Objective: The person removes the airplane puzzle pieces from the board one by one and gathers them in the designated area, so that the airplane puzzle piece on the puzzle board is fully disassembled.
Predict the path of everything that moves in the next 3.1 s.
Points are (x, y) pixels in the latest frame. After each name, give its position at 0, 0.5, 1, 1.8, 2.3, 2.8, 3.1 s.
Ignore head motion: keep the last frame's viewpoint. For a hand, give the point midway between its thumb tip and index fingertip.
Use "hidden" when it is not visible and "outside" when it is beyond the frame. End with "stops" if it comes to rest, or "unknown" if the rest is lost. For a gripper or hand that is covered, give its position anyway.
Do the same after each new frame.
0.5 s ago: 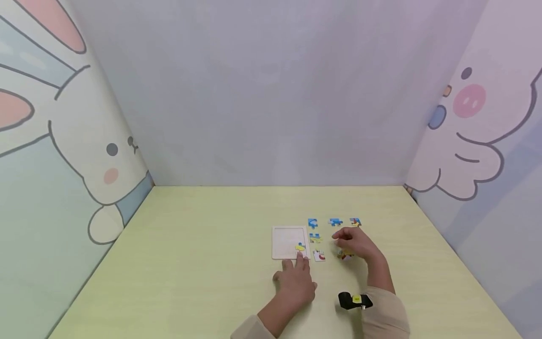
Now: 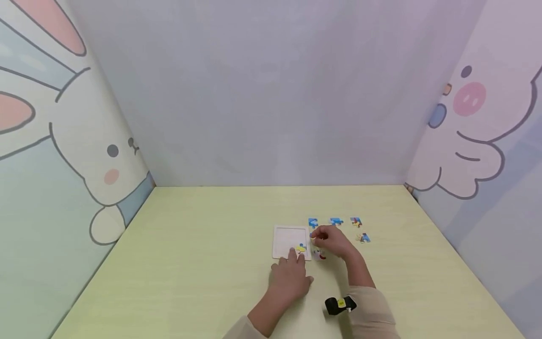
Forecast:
yellow, blue and white puzzle piece: (301, 249) (301, 249) (302, 248) (301, 249) (305, 246) (316, 247) (331, 248)
left hand: (307, 272) (292, 251) (287, 251) stops
right hand: (315, 244) (307, 246) (305, 250) (305, 250) (308, 245) (320, 246) (335, 245)

